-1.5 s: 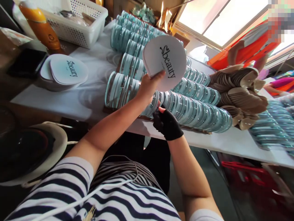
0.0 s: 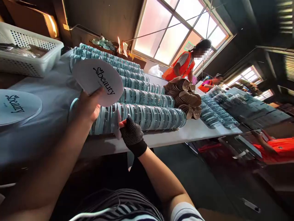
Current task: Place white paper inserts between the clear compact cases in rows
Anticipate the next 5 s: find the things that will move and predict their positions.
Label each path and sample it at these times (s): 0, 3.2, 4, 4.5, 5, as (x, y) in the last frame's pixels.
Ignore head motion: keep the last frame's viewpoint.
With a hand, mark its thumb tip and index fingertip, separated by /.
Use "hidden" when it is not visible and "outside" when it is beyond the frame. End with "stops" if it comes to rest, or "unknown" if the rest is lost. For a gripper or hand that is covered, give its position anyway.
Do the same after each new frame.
stack of white paper inserts: (98, 82) (93, 85) (60, 81) (64, 86) (64, 87)
left hand: (106, 87)/(96, 75) (100, 93)/(101, 90) (73, 88)/(64, 81) (74, 96)/(69, 87) (75, 97)/(69, 87)

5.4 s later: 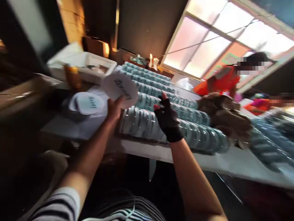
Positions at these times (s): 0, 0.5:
stack of white paper inserts: (120, 90) (125, 92)
left hand: (123, 96)/(119, 93) (131, 100)/(128, 100)
right hand: (152, 107)/(156, 96) (135, 108)/(138, 94)

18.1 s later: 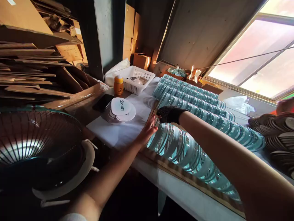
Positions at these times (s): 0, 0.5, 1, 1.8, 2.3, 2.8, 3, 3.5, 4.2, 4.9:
left hand: (157, 127)/(156, 114) (156, 125)/(160, 117) (169, 135)/(173, 127) (168, 134)/(172, 128) (169, 134)/(172, 128) (168, 132)/(173, 126) (182, 142)/(185, 132) (183, 144)/(185, 134) (201, 163)/(203, 146) (198, 161)/(200, 145)
right hand: (161, 119)/(160, 119) (150, 151)/(150, 150) (180, 123)/(182, 127) (173, 126)/(173, 124) (172, 131)/(172, 130) (176, 156)/(174, 154) (193, 133)/(192, 136) (187, 133)/(185, 132) (210, 141)/(208, 143) (202, 168)/(197, 163)

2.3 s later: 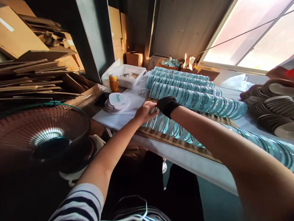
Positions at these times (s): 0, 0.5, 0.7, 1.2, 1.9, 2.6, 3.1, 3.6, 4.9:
left hand: (157, 112)/(159, 107) (157, 110)/(160, 105) (168, 115)/(170, 107) (169, 117)/(170, 110) (183, 127)/(185, 115) (182, 127)/(183, 116) (198, 134)/(202, 121) (191, 132)/(196, 121) (208, 139)/(210, 124)
right hand: (160, 109)/(161, 109) (165, 127)/(165, 128) (178, 108)/(179, 111) (173, 109)/(173, 109) (192, 112)/(192, 115) (186, 132)/(184, 131) unknown

